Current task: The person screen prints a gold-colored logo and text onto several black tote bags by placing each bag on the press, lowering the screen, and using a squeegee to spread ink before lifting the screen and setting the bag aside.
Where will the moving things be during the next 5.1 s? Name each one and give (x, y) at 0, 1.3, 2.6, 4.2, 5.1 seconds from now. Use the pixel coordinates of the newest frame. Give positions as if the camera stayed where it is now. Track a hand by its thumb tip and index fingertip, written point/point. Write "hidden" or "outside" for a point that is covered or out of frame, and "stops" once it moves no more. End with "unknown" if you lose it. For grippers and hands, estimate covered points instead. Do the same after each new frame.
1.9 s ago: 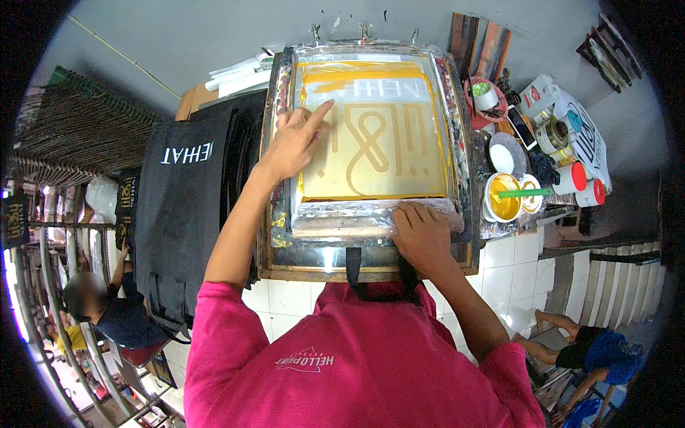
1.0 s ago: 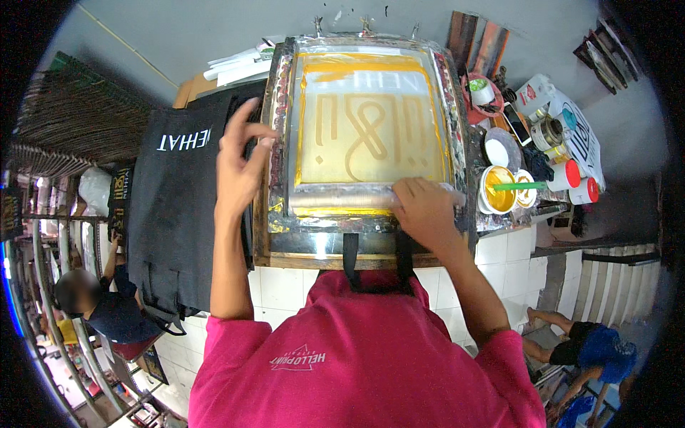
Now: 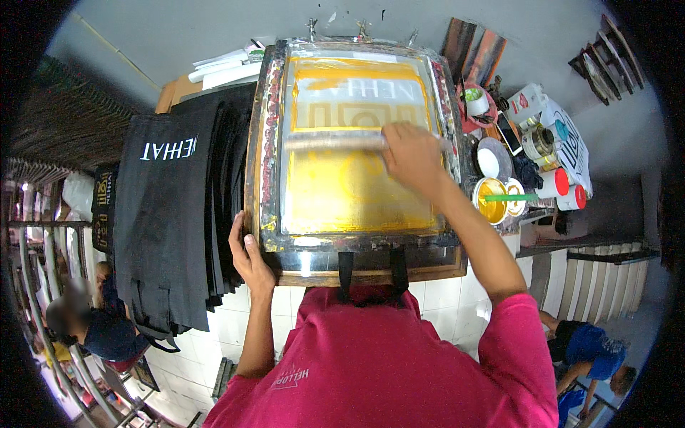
wooden squeegee: (362, 142) (362, 235) stops
white tub of gold ink: (490, 200) (490, 200) (530, 218) (261, 189) (268, 169)
green spatula: (510, 198) (510, 198) (538, 178) (332, 155) (343, 184)
left hand: (248, 236)/(240, 217) (236, 239)/(231, 223) (509, 254)/(511, 179) (278, 211)/(216, 166) (295, 183)/(219, 163)
right hand: (390, 144)/(391, 136) (383, 256)/(392, 232) (515, 256)/(525, 195) (391, 181)/(381, 158) (374, 202)/(389, 217)

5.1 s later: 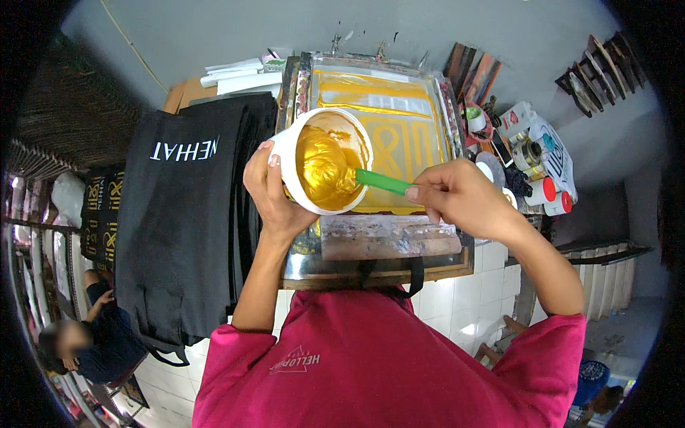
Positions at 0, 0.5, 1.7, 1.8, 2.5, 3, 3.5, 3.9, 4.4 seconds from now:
white tub of gold ink: (323, 163) (335, 132) (252, 177) (271, 167) (351, 168) (341, 151) (346, 128) (285, 150) (268, 162)
green spatula: (383, 182) (414, 142) (363, 130) (391, 126) (412, 162) (397, 178) (423, 133) (394, 99) (360, 146)
left hand: (331, 182)/(277, 153) (355, 170)/(300, 114) (288, 218)/(215, 172) (300, 208)/(233, 159) (354, 195)/(317, 135) (347, 185)/(306, 126) (349, 162)/(312, 108) (304, 186)/(246, 139) (291, 199)/(226, 153)
right hand: (414, 197)/(425, 210) (445, 155)/(440, 169) (368, 152)/(370, 151) (405, 147)/(404, 145) (450, 183)/(436, 168) (420, 186)/(409, 192) (454, 151)/(438, 157) (405, 119)/(406, 108) (377, 170)/(374, 156)

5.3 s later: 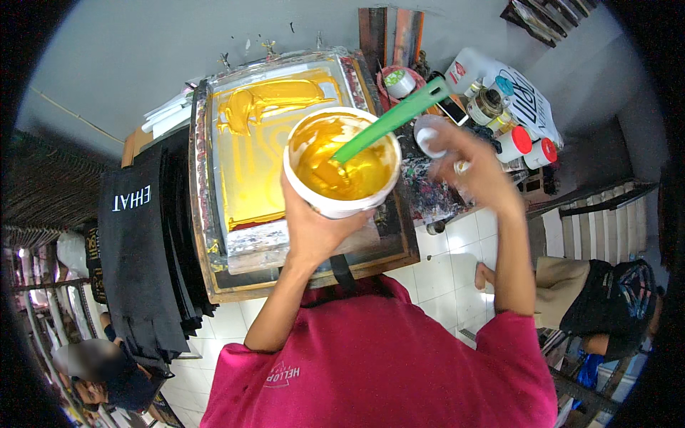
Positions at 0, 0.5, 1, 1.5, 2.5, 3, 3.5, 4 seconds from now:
wooden squeegee: (287, 244) (287, 244) (304, 236) (282, 227) (268, 108) (277, 170) (291, 237) (281, 225)
white tub of gold ink: (342, 163) (444, 188) (426, 178) stops
green spatula: (390, 122) (474, 191) (450, 187) stops
left hand: (374, 209)/(309, 148) (385, 229)/(378, 173) (261, 278)/(253, 249) (245, 248)/(243, 227) (235, 122)/(230, 112) (240, 188)/(233, 175) (254, 262)/(242, 236) (223, 262)/(140, 253)
right hand: (426, 157)/(425, 118) (425, 211)/(449, 189) (416, 207)/(433, 187) (331, 222)/(329, 211) (292, 115)/(319, 95) (305, 175)/(333, 154) (335, 237)/(342, 221) (345, 208)/(342, 195)

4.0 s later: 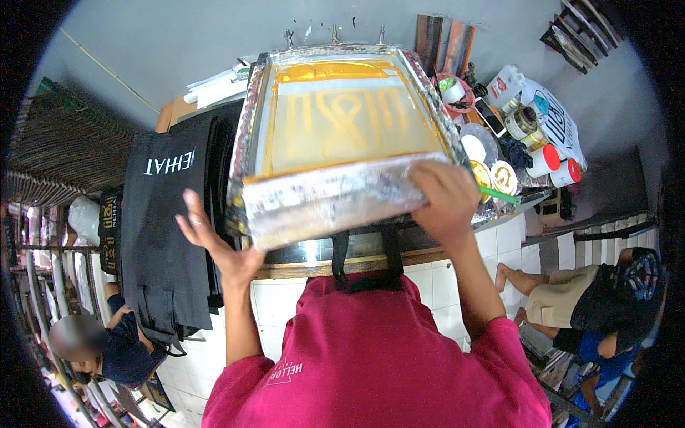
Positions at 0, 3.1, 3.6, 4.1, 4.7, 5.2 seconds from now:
wooden squeegee: (348, 200) hidden hidden hidden (346, 200) (338, 104)
hinged screen printing frame: (345, 131) hidden hidden (328, 6) (343, 141) (345, 146)
black tote bag: (166, 230) (348, 167) (348, 165) (356, 254) stops
left hand: (280, 232)/(192, 206) (411, 115)/(381, 74) (412, 111)/(377, 71) (399, 54)/(377, 37) (318, 243)/(326, 246) (316, 254)/(327, 251)

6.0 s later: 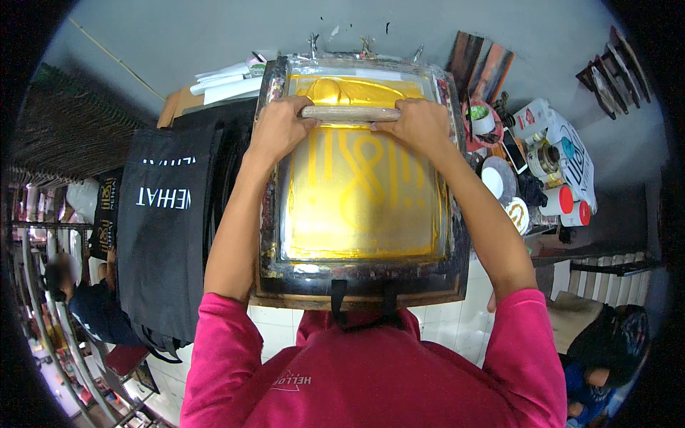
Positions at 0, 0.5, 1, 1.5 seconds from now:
wooden squeegee: (351, 113) (351, 192) (364, 256) (353, 179)
hinged screen printing frame: (364, 169) (364, 169) (364, 169) (347, 161)
left hand: (313, 120)/(309, 104) (311, 203)/(306, 186) (311, 277)/(281, 233) (264, 241)/(145, 215)
right hand: (373, 132)/(403, 115) (380, 204)/(410, 189) (392, 260)/(406, 249) (464, 190)/(490, 177)

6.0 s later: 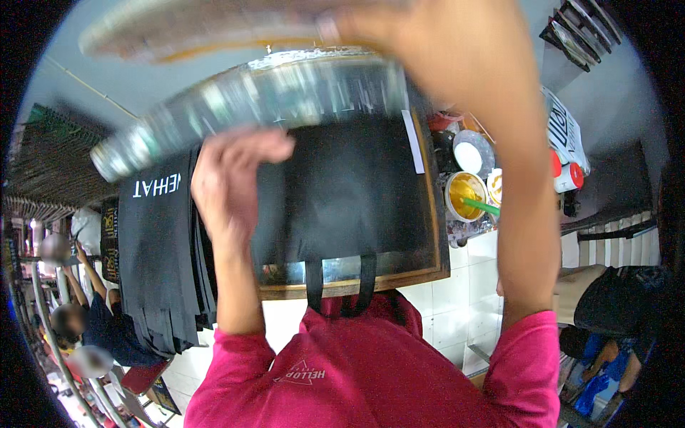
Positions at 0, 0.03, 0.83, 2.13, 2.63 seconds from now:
wooden squeegee: (252, 24) (254, 47) (317, 234) (307, 118) (313, 196)
hinged screen printing frame: (262, 96) (268, 133) (324, 153) (318, 161) (318, 161)
left hand: (248, 166)/(268, 136) (248, 199)/(264, 173) (301, 272)/(308, 266) (276, 129)/(268, 116) (276, 209)/(271, 192)
right hand: (365, 55)/(394, 36) (370, 109)/(395, 81) (346, 236)/(365, 215) (329, 128)/(354, 105) (348, 197)/(367, 181)

